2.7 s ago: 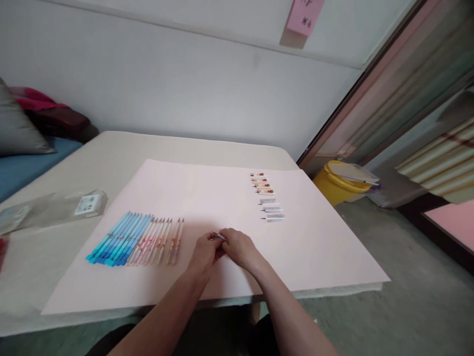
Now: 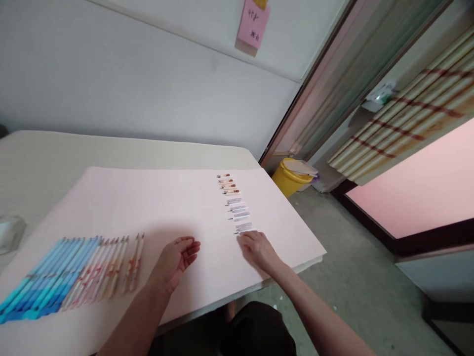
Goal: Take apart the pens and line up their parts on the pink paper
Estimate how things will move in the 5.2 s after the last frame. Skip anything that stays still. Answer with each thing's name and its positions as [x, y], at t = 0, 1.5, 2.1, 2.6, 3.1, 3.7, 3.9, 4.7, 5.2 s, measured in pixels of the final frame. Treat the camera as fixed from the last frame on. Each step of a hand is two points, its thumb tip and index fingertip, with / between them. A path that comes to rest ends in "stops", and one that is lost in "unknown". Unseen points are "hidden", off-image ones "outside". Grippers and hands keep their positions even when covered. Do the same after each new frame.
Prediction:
pink patterned pen: [137, 263] [138, 248] [152, 240] [166, 240] [163, 246] [167, 239] [169, 239] [168, 243] [168, 243]
left hand: [194, 241]/[193, 238] [143, 259]/[146, 252] [152, 251]/[154, 238] [158, 234]/[160, 231] [161, 234]/[160, 237] [163, 234]/[163, 231] [162, 235]/[160, 231] stops
right hand: [247, 244]/[240, 242] [189, 249]/[190, 247] [182, 246]/[177, 245] [171, 251]/[167, 254] [166, 253]/[169, 257] [173, 247]/[172, 258] stops

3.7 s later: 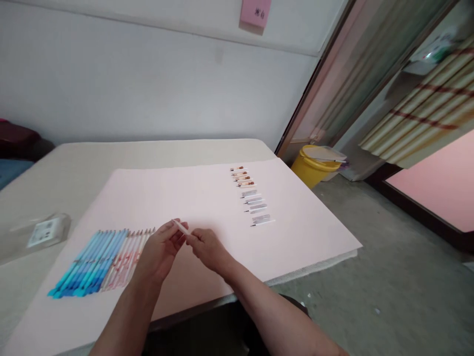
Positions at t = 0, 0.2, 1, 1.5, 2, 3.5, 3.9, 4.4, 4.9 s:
left hand: [179, 225]/[179, 222] [178, 226]/[177, 223] [179, 228]/[175, 221] [178, 226]/[175, 222] [180, 228]/[177, 222] [181, 228]/[177, 228] [182, 227]/[177, 233] [180, 227]/[180, 227] [182, 229]/[181, 227]

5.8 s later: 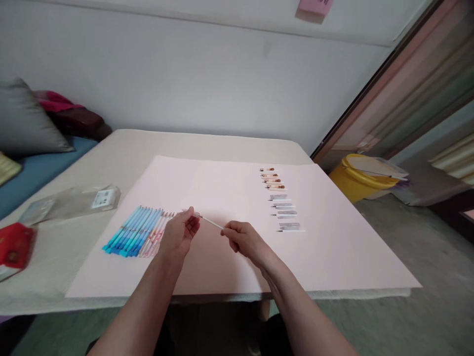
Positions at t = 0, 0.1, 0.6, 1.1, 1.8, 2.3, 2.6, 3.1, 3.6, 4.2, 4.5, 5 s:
pink patterned pen: [216, 225] [217, 225] [218, 223] [216, 217] [208, 220] [224, 229] [222, 230] [223, 230] [222, 222] [241, 171] [237, 167] [231, 168]
left hand: [194, 208]/[192, 211] [195, 208]/[194, 211] [192, 209]/[192, 212] [212, 216]/[212, 218] [206, 217]/[202, 218] [228, 229]/[227, 230] [229, 231]/[227, 231] [230, 229]/[225, 233] [224, 224]/[222, 221] [227, 223]/[223, 221] [231, 224]/[227, 222] [230, 223]/[227, 222]
right hand: [224, 230]/[221, 238] [225, 230]/[220, 235] [232, 229]/[223, 225] [230, 226]/[222, 221] [236, 235]/[227, 230] [228, 226]/[225, 229] [228, 228]/[223, 232] [228, 234]/[222, 233] [228, 227]/[222, 223] [246, 174]/[243, 175] [241, 167]/[238, 168] [234, 165]/[232, 166]

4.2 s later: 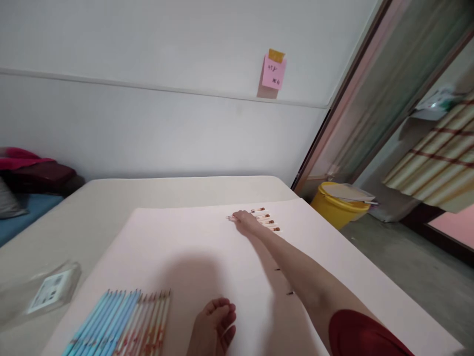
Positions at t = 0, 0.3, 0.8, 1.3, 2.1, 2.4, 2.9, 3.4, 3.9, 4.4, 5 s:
pink patterned pen: [233, 218] [228, 212] [222, 213] [222, 210] stops
pink patterned pen: [163, 324] [163, 324] [163, 324] [163, 324] [163, 324] [163, 324] [163, 324] [177, 307] [189, 290] [210, 299] [212, 297]
left hand: [228, 304]/[223, 299] [233, 300]/[227, 297] [232, 299]/[227, 298] [232, 300]/[227, 297] [226, 297]/[222, 293] [212, 300]/[210, 295] [204, 326]/[204, 320] unknown
right hand: [238, 222]/[236, 222] [232, 213]/[229, 213] [225, 212]/[222, 213] [227, 211]/[223, 209] [227, 232]/[227, 230] [231, 303]/[229, 297] [231, 327]/[229, 320] [236, 334]/[234, 322] [226, 326]/[216, 316] [225, 324]/[225, 335] [224, 321]/[224, 340]

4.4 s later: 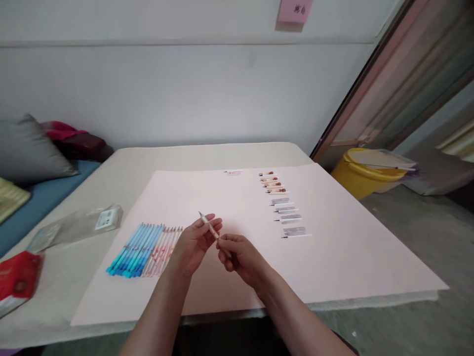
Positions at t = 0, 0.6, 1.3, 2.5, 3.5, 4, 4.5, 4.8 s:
left hand: [210, 223]/[213, 217] [209, 222]/[211, 219] [214, 225]/[213, 218] [210, 226]/[208, 217] [213, 228]/[210, 217] [212, 227]/[210, 219] [208, 226]/[207, 223] [198, 221]/[196, 223]
right hand: [220, 240]/[220, 247] [220, 239]/[220, 251] [223, 238]/[220, 248] [224, 242]/[221, 251] [224, 242]/[222, 252] [225, 241]/[223, 251] [225, 241]/[217, 233] [227, 241]/[217, 236]

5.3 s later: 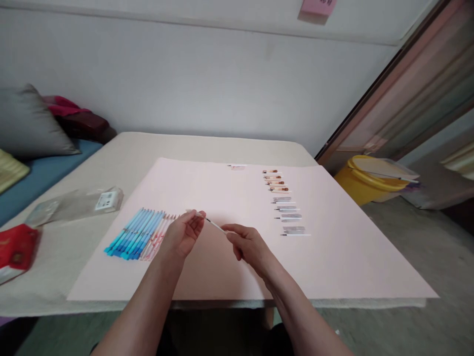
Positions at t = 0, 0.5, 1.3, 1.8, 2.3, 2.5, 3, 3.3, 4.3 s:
left hand: [197, 212]/[196, 212] [197, 212]/[196, 213] [210, 220]/[209, 221] [207, 221]/[204, 220] [206, 220]/[207, 219] [212, 221]/[214, 220] [227, 229]/[227, 228] [226, 229]/[226, 230] [235, 235]/[233, 235]
right hand: [229, 234]/[219, 228] [229, 235]/[219, 229] [230, 238]/[221, 230] [237, 240]/[227, 234] [238, 236]/[228, 231] [238, 234]/[229, 228] [238, 234]/[228, 228] [236, 235]/[225, 229] [236, 230]/[231, 234]

